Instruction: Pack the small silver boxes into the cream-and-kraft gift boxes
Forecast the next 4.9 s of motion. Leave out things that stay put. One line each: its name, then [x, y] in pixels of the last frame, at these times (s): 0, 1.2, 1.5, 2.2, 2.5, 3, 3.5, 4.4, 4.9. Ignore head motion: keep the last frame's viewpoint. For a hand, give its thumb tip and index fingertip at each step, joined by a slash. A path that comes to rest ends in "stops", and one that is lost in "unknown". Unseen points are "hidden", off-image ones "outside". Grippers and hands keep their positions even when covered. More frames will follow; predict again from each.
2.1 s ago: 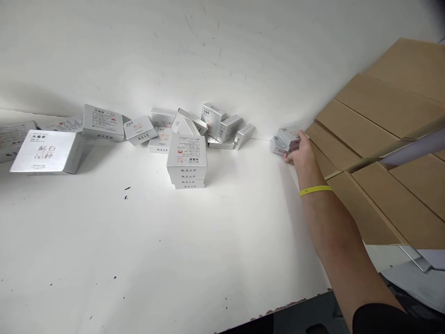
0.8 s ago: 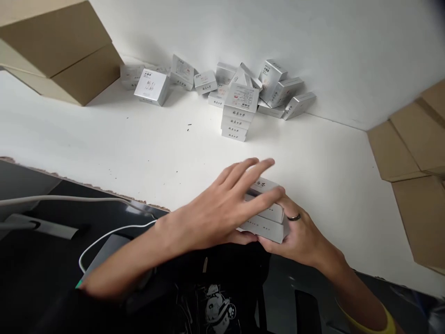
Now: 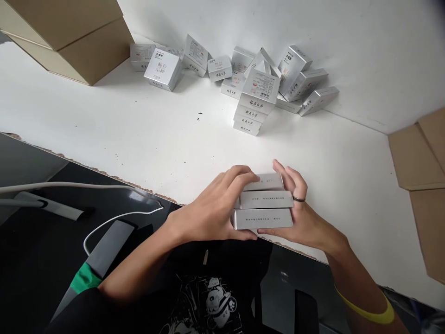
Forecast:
small silver box: [266, 199] [274, 196] [268, 196] [279, 196] [273, 199] [269, 195] [270, 199] [259, 203] [258, 203]
small silver box: [318, 100] [318, 100] [318, 100] [318, 100] [318, 100] [318, 100] [318, 100] [310, 98] [313, 111]
left hand: [258, 242]/[263, 180] [253, 229]/[258, 177] [252, 229]/[256, 175] [256, 234]/[258, 175] [260, 235]/[259, 177] [265, 230]/[261, 177] [260, 232]/[260, 172] [244, 233]/[249, 176] [243, 231]/[249, 176]
right hand: [258, 232]/[284, 166] [300, 233]/[289, 204] [323, 245]/[335, 194] [319, 247]/[312, 186] [310, 255]/[302, 190] [266, 241]/[297, 179] [304, 243]/[307, 173] [301, 107]/[316, 97] [312, 104]/[327, 112]

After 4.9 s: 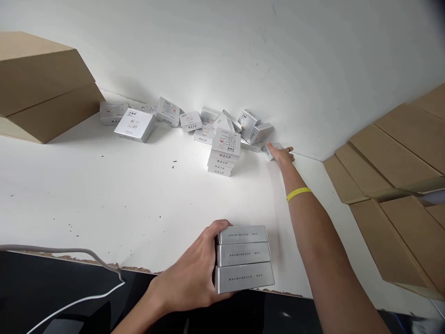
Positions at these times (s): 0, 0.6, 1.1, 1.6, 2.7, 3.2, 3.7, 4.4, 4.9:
small silver box: [245, 276] [246, 281] [248, 281] [249, 282] [255, 284] [253, 277] [275, 269] [267, 264] [272, 184]
small silver box: [243, 253] [245, 256] [248, 257] [249, 257] [254, 260] [253, 249] [275, 247] [263, 243] [274, 175]
small silver box: [243, 235] [245, 237] [248, 239] [249, 238] [252, 240] [252, 229] [275, 231] [255, 228] [276, 166]
small silver box: [273, 150] [284, 173] [265, 207] [253, 213] [252, 227] [251, 219] [278, 227] [249, 223] [277, 158]
left hand: [233, 291]/[231, 225] [233, 295]/[231, 228] [240, 304]/[234, 225] [242, 298]/[237, 226] [237, 305]/[247, 221] [251, 299]/[255, 212] [272, 298]/[288, 215] [250, 308]/[247, 209] [201, 333]/[201, 266]
right hand: [271, 146]/[283, 151] [285, 190]/[296, 163] [276, 212]/[268, 180] [236, 202]/[226, 195] [254, 317]/[263, 225] [261, 310]/[274, 214] [270, 302]/[287, 209] [274, 283]/[247, 212] [276, 181]/[279, 148]

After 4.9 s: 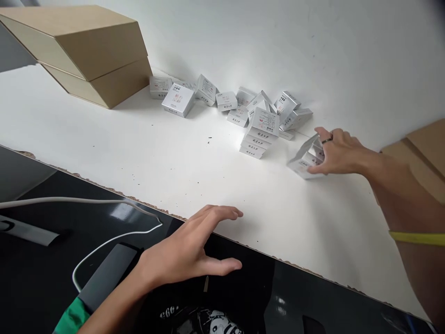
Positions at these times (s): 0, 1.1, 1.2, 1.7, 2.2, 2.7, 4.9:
small silver box: [302, 170] [201, 125] [199, 128] [204, 131] [188, 134] [194, 145] [213, 145]
small silver box: [306, 161] [198, 112] [197, 116] [205, 121] [190, 119] [202, 131] [214, 136]
small silver box: [310, 151] [195, 97] [193, 100] [207, 109] [189, 104] [209, 120] [217, 129]
small silver box: [314, 142] [199, 80] [198, 84] [210, 96] [190, 92] [215, 109] [216, 114]
left hand: [237, 267]/[237, 220] outside/[242, 301] outside/[242, 297] outside/[242, 289] outside/[260, 323] outside/[261, 330] outside
right hand: [307, 166]/[316, 133] [201, 135]/[180, 77] [199, 134]/[183, 83] [212, 138]/[206, 89] [199, 144]/[185, 85] [196, 142]/[211, 98] [104, 236]/[124, 210]

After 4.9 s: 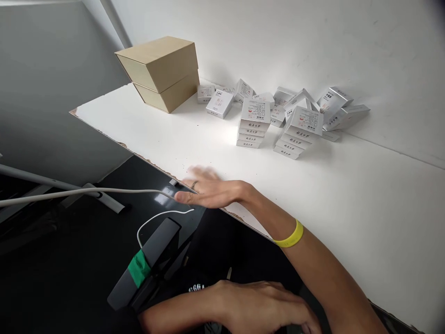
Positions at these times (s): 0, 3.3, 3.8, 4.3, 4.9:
small silver box: [255, 112] [255, 112] [257, 110] [331, 111] [336, 218]
cream-and-kraft gift box: hidden [383, 229] [371, 222] [361, 216] [370, 219]
left hand: outside [314, 229]/[309, 229] [267, 129]/[253, 107] [344, 136]/[347, 97] [378, 232]/[360, 224]

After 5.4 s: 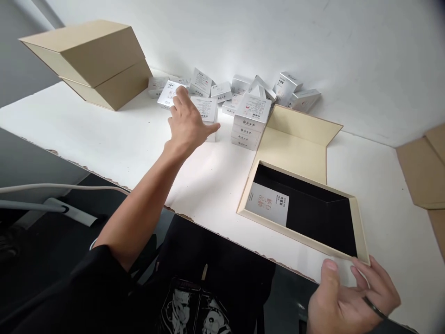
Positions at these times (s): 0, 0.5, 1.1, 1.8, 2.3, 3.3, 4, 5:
small silver box: [209, 138] [209, 138] [209, 138] [209, 138] [209, 138] [209, 138] [209, 138] [195, 126]
small silver box: [202, 126] [202, 126] [202, 126] [205, 118] [258, 145] [309, 221] [312, 226] hidden
small silver box: [204, 109] [222, 93] [256, 180] [269, 201] [269, 201] [278, 210] [287, 219] hidden
cream-and-kraft gift box: [302, 212] [302, 208] [303, 211] [298, 211] [303, 215] [300, 211] [300, 211] [284, 204]
left hand: [218, 133]/[197, 101] [259, 132]/[239, 64] [294, 257]/[292, 214] [214, 132]/[198, 109] [262, 155]/[263, 108] [254, 230]/[278, 194] [278, 233]/[284, 193] [287, 235]/[294, 216]
right hand: [318, 257]/[352, 260] [318, 264]/[345, 269] [340, 275]/[357, 283] [305, 247]/[332, 237] [312, 250]/[335, 246] [312, 264]/[308, 233] [301, 244]/[293, 218] [193, 142]/[185, 113]

